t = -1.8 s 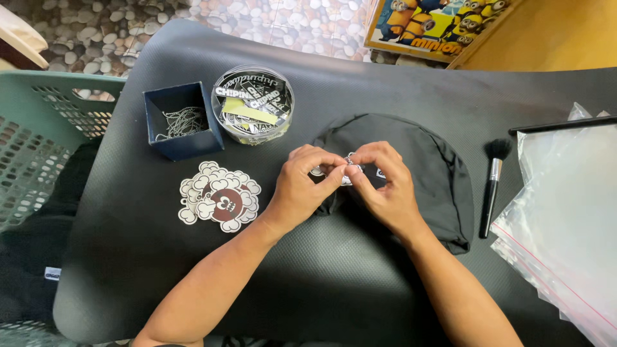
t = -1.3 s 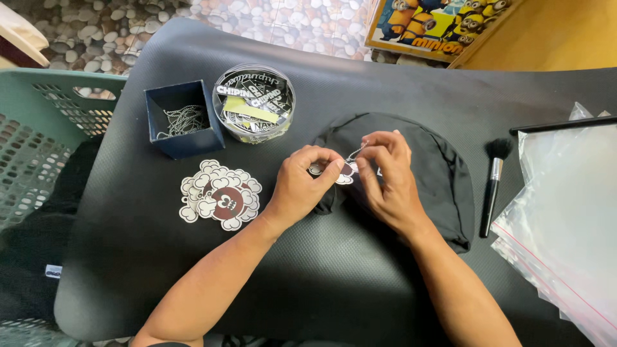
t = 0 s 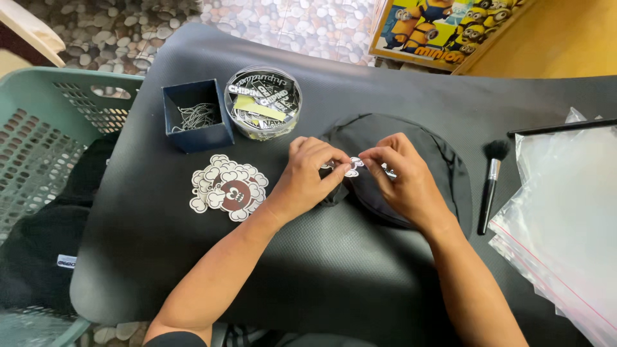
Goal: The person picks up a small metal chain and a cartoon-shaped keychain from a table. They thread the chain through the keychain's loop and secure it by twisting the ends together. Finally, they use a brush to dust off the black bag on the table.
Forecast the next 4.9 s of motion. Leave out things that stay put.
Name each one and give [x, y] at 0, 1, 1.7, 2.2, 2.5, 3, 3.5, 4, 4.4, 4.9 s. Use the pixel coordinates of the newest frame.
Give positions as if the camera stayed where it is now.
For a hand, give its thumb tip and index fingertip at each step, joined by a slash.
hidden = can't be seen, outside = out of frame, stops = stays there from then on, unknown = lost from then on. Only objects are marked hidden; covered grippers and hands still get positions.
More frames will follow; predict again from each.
small metal ball chain: [353, 160] [362, 159] [355, 165] [352, 169] [349, 168] [343, 171] [332, 183] [327, 181] stops
skull-and-crossbones cartoon keychain: [351, 168] [349, 180] [349, 180] [347, 179] [346, 179] [336, 177] [326, 181] [327, 182] [327, 182] [326, 176]
black fabric bag with white label: [400, 172] [399, 179] [401, 178] [400, 177] [398, 177] [393, 175] [386, 176] stops
left hand: [348, 166]/[346, 163] [354, 164]/[352, 162] [352, 171]/[352, 165] [347, 169]/[345, 164] [345, 173]/[345, 169] [338, 175]/[335, 173] [321, 191]/[322, 189] [321, 189]/[318, 182] [321, 187]/[318, 184] [322, 184]/[317, 180]
right hand: [367, 159]/[365, 156] [377, 171]/[379, 147] [364, 164]/[365, 162] [357, 176]/[346, 154] [355, 173]/[356, 171] [350, 177]/[348, 182] [339, 183]/[339, 187] [343, 182]/[338, 183] [325, 187]/[316, 180] [326, 187]/[316, 179]

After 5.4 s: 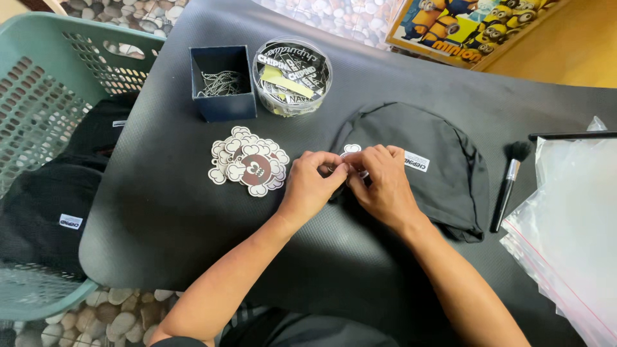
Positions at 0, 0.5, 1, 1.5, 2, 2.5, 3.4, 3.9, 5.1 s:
right hand: [349, 171]/[347, 163] [347, 172]/[347, 166] [351, 172]/[349, 167] [353, 172]/[352, 167] [354, 169]/[355, 167] [352, 166]/[357, 159] [351, 166]/[348, 161] [352, 164]/[355, 161] [353, 166]/[359, 147]

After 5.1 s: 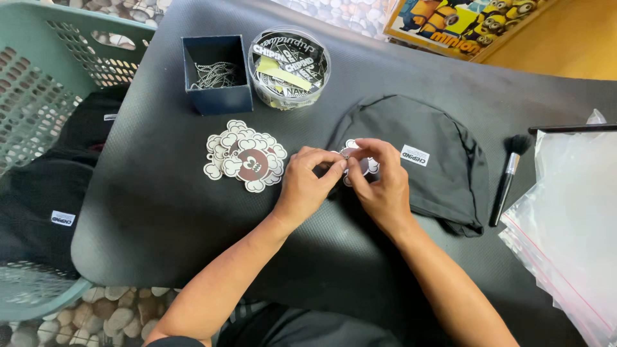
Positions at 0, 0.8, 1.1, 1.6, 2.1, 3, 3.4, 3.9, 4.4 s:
right hand: [352, 161]/[358, 141] [348, 157]/[364, 157] [350, 157]/[354, 158] stops

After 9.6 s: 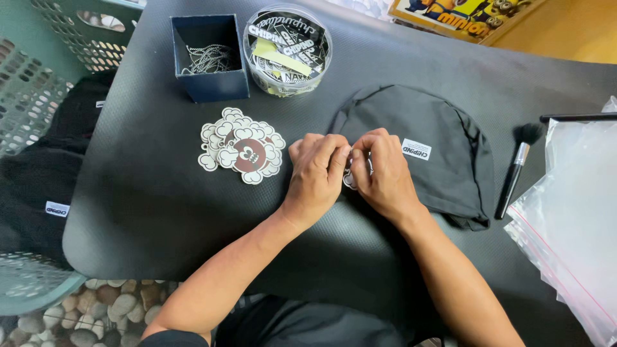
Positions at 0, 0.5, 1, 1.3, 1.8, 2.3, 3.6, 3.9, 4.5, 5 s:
skull-and-crossbones cartoon keychain: [352, 171] [355, 173] [354, 187] [353, 186] [349, 184] [358, 178] [358, 154] stops
black makeup brush: [516, 169] [516, 169] [516, 169] [516, 169] [516, 169] [516, 169] [520, 163] [511, 149] [410, 130] [422, 154]
left hand: [348, 148]/[346, 153] [353, 144]/[351, 149] [355, 146]/[355, 149] [349, 154]/[348, 149] [352, 158]/[350, 155] [353, 166]/[347, 164] [358, 192]/[354, 161] [357, 193]/[353, 162] [355, 191]/[351, 159] [361, 173]/[343, 134]
right hand: [357, 151]/[357, 152] [361, 149]/[362, 150] [362, 150]/[364, 148] [366, 146]/[367, 147] [363, 149]/[364, 151] [391, 163]/[396, 147] [509, 169]/[525, 154] [515, 157]/[513, 161] [425, 153]/[421, 139] [443, 167]/[437, 157]

